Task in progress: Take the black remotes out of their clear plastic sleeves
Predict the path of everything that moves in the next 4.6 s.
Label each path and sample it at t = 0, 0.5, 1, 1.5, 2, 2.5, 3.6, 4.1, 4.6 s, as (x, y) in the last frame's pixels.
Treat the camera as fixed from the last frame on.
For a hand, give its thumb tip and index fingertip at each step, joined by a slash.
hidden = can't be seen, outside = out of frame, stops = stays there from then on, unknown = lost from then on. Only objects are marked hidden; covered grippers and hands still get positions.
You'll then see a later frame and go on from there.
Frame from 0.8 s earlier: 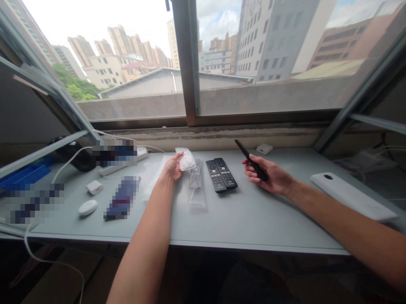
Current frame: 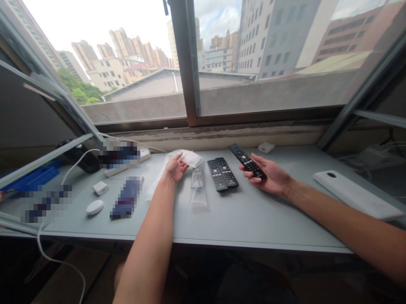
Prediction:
black remote control: (247, 161) (242, 160) (242, 168) (243, 162) (241, 157) (237, 174) (248, 153) (250, 166) (239, 154)
left hand: (183, 153)/(187, 150) (186, 154)/(189, 150) (187, 154)/(191, 150) (188, 155)/(190, 149) (187, 154)/(190, 150) (186, 153)/(190, 150) (184, 152)/(192, 149) (193, 156)/(195, 150) (193, 154)/(191, 148)
right hand: (249, 156)/(245, 161) (243, 163)/(237, 161) (238, 172)/(239, 160) (240, 163)/(242, 161) (243, 162)/(238, 159) (240, 173)/(236, 165) (248, 156)/(244, 153) (239, 170)/(246, 158) (241, 167)/(236, 153)

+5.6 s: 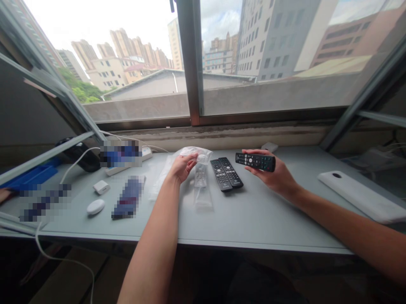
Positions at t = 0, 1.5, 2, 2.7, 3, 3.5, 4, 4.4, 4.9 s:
black remote control: (255, 161) (251, 160) (241, 169) (241, 176) (240, 175) (228, 164) (227, 163) stops
clear plastic sleeve: (195, 152) (196, 150) (200, 150) (205, 152) (207, 151) (205, 150) (210, 152) (209, 152) (205, 150)
left hand: (197, 154)/(195, 152) (196, 153)/(195, 150) (200, 154)/(198, 150) (216, 161)/(215, 156) (226, 160)/(223, 157) (224, 157)/(220, 158) (226, 160)/(226, 156) (224, 160)/(222, 149) (226, 163)/(224, 147)
right hand: (245, 168)/(247, 154) (245, 169)/(241, 159) (241, 169)/(236, 159) (237, 174)/(232, 163) (237, 171)/(233, 160) (239, 166)/(235, 164) stops

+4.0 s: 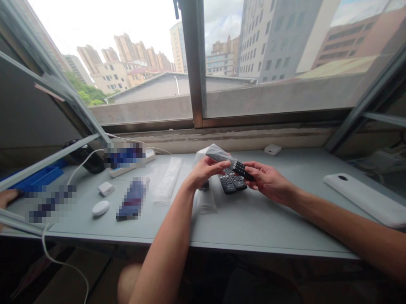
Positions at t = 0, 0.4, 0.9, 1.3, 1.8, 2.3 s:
black remote control: (231, 165) (230, 165) (230, 164) (223, 157) (220, 159) (221, 163)
clear plastic sleeve: (214, 155) (212, 154) (209, 153) (203, 149) (218, 159) (220, 163)
left hand: (231, 163)/(230, 158) (229, 162)/(226, 151) (230, 165)/(228, 150) (219, 152)/(217, 149) (236, 171)/(234, 164) (221, 151)/(222, 154)
right hand: (245, 168)/(239, 166) (245, 167)/(239, 166) (243, 168)/(239, 168) (249, 167)/(239, 164) (246, 177)/(236, 172) (244, 180)/(241, 178)

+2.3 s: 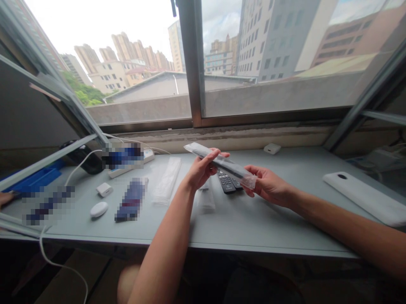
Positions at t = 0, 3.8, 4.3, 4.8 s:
black remote control: (221, 163) (187, 178) stops
clear plastic sleeve: (219, 163) (186, 184) stops

